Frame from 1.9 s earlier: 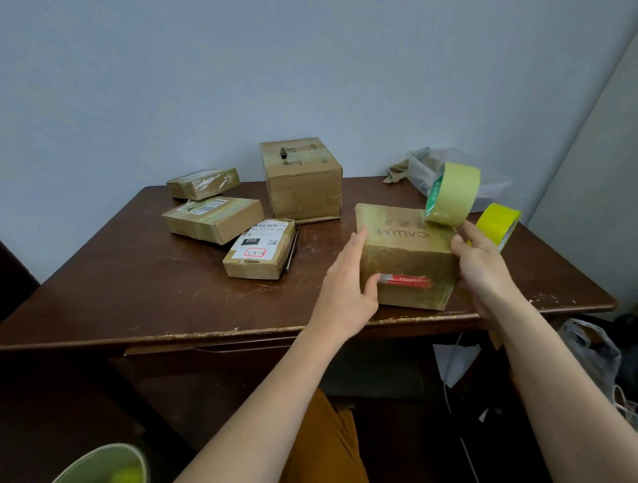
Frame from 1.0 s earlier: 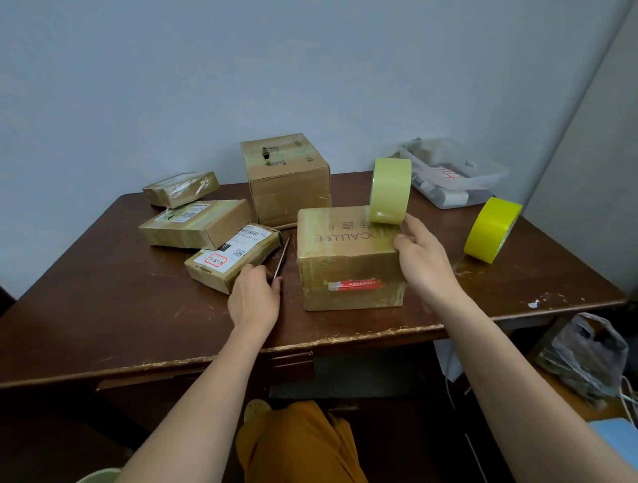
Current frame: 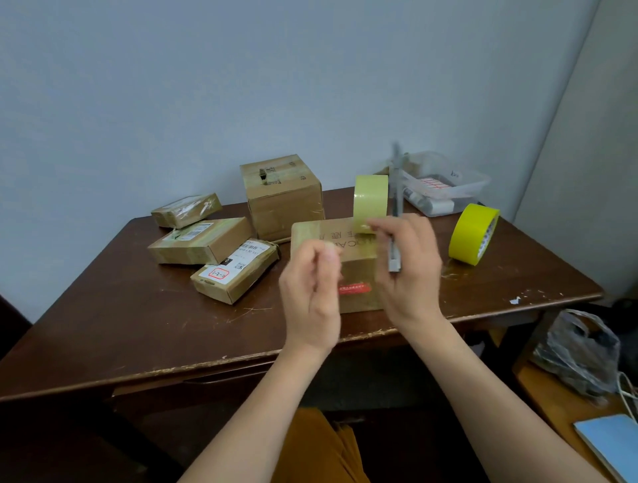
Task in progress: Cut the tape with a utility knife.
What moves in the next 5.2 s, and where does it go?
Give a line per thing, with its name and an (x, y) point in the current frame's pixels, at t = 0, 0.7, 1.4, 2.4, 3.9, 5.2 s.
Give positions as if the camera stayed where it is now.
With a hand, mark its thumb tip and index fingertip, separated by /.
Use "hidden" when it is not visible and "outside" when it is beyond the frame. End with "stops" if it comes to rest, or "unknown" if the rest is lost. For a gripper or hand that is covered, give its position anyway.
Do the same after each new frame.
cardboard box with red sticker: (344, 264) (318, 294) (307, 289) stops
pale transparent tape roll: (371, 203) (371, 203) (316, 215) (316, 216) (313, 208) (279, 195)
silver utility knife: (396, 209) (406, 236) (391, 240) (412, 268) (380, 263) (388, 261)
left hand: (339, 239)/(345, 259) (321, 271)/(290, 256) (330, 229)/(317, 250) (310, 218)/(320, 220) (306, 230)/(312, 218) (287, 217)/(287, 204)
right hand: (381, 229)/(375, 220) (399, 235)/(397, 214) (384, 238)/(385, 213) (407, 235)/(410, 267) (378, 234)/(380, 260) (377, 258)/(383, 255)

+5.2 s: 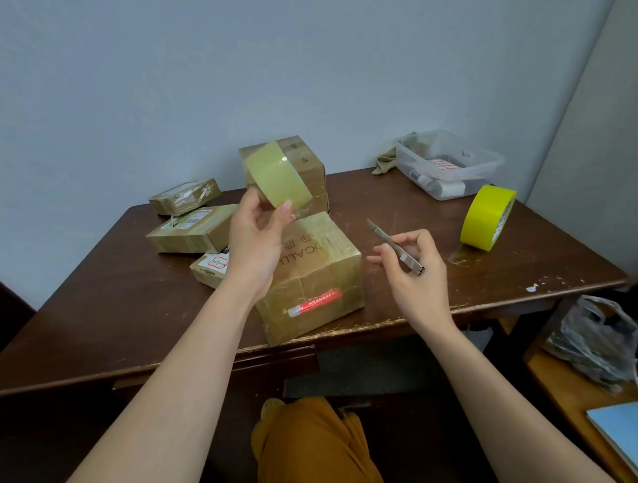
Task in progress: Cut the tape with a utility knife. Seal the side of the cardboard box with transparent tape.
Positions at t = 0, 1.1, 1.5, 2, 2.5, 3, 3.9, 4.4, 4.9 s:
pale transparent tape roll: (278, 178) (441, 250) (463, 217) (456, 228) (448, 238) (442, 242) stops
silver utility knife: (396, 248) (390, 264) stops
left hand: (287, 202)/(287, 188) (431, 287)/(410, 261) (443, 282)/(429, 266) (431, 281)/(432, 270) (425, 280)/(412, 268) (423, 281)/(391, 269) (303, 225)/(303, 217) (295, 237)/(280, 222) (286, 236)/(281, 222)
right hand: (385, 245)/(392, 242) (436, 251)/(429, 233) (448, 240)/(454, 227) (443, 250)/(451, 233) (435, 264)/(445, 248) (428, 269)/(441, 244) (373, 246)/(377, 228) (322, 265)/(321, 217) (314, 220)/(317, 224)

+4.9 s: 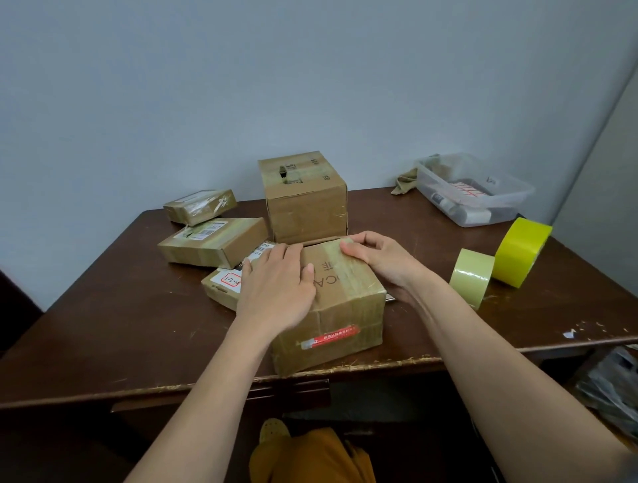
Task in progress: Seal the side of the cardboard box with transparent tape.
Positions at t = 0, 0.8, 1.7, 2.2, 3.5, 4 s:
cardboard box with red sticker: (324, 306) (326, 307) (330, 308) (328, 310) (315, 328) (309, 300)
left hand: (307, 260)/(301, 243) (295, 260)/(285, 241) (299, 260)/(293, 240) (305, 262)/(291, 241) (261, 288)/(269, 274) (276, 296)/(243, 271)
right hand: (337, 244)/(339, 248) (336, 244)/(339, 237) (352, 224)/(341, 231) (331, 255)/(345, 236) (364, 281)/(358, 271) (345, 248)/(338, 231)

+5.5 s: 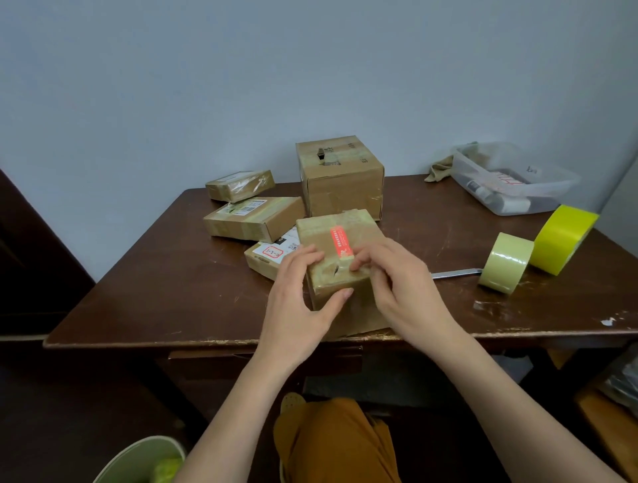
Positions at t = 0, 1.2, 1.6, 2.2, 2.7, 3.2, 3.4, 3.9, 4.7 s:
pale transparent tape roll: (506, 263) (506, 263) (506, 263) (506, 263) (506, 263) (506, 263) (506, 263) (504, 260) (535, 259)
left hand: (349, 290)/(327, 252) (340, 290)/(323, 254) (346, 291)/(325, 254) (346, 292)/(325, 254) (346, 293)/(332, 262) (347, 295)/(345, 262) (346, 286)/(345, 257) (467, 311)/(472, 300) (499, 298)/(480, 284)
right hand: (376, 266)/(354, 270) (331, 271)/(323, 270) (321, 266)/(322, 270) (329, 269)/(336, 271) (344, 256)/(344, 255) (363, 252)/(352, 247) (475, 241)/(469, 224) (476, 280)/(468, 280) (512, 270)/(493, 265)

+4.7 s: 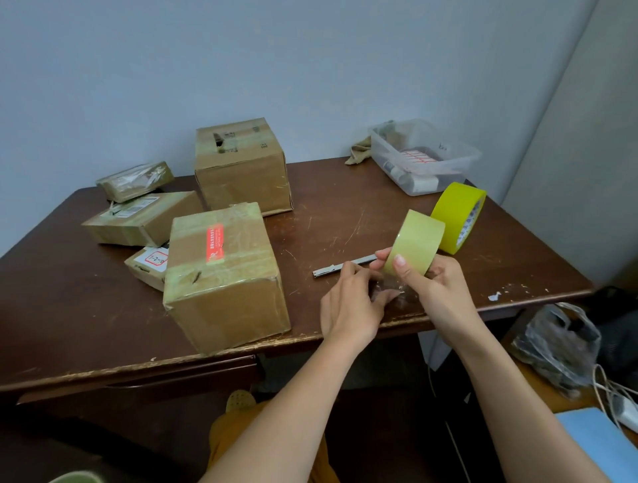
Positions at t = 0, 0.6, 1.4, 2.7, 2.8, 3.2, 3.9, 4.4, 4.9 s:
pale transparent tape roll: (416, 244) (438, 196) (205, 203) (302, 222) (302, 224) (303, 237) (302, 240) stops
left hand: (396, 285)/(381, 270) (377, 258)/(368, 248) (130, 231)/(138, 241) (153, 257)/(158, 279) (153, 260)/(158, 282) (157, 263)/(171, 282) (169, 278)/(167, 270) (183, 295)/(194, 280) (191, 297)/(201, 268)
right hand: (393, 258)/(378, 253) (423, 173)/(415, 145) (189, 203)/(223, 197) (256, 227)/(324, 167) (256, 230)/(323, 169) (261, 242)/(334, 195) (257, 241)/(292, 230) (259, 241)/(292, 234) (258, 241)/(299, 222)

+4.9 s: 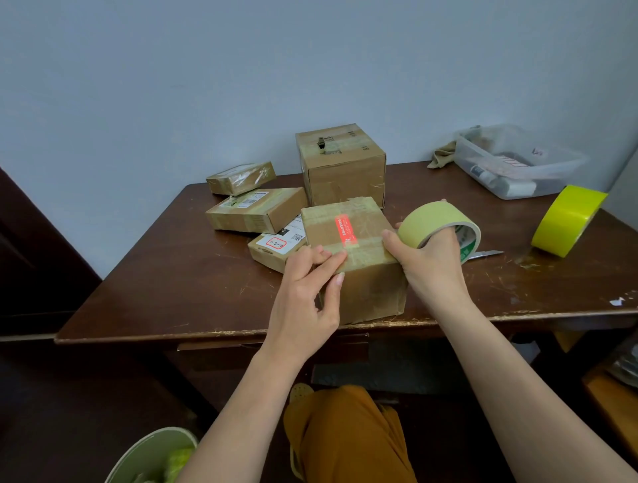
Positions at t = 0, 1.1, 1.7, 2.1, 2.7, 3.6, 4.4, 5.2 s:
cardboard box with red sticker: (354, 259) (356, 259) (360, 258) (392, 267) (371, 275) (385, 269) (386, 268) (383, 263)
pale transparent tape roll: (439, 232) (438, 242) (431, 247) (424, 195) (422, 216) (492, 220) (468, 253) (464, 253)
left hand: (337, 272)/(340, 249) (375, 226)/(360, 203) (420, 267)/(368, 207) (410, 289)/(383, 204) (385, 306)/(345, 235) (390, 303)/(349, 236) (396, 306)/(349, 230) (405, 288)/(418, 242)
right hand: (384, 230)/(415, 216) (409, 216)/(408, 225) (420, 219)/(404, 232) (390, 164)/(380, 158) (368, 221)/(385, 208) (440, 215)/(460, 212) (432, 233)/(448, 217) (428, 233)/(440, 222)

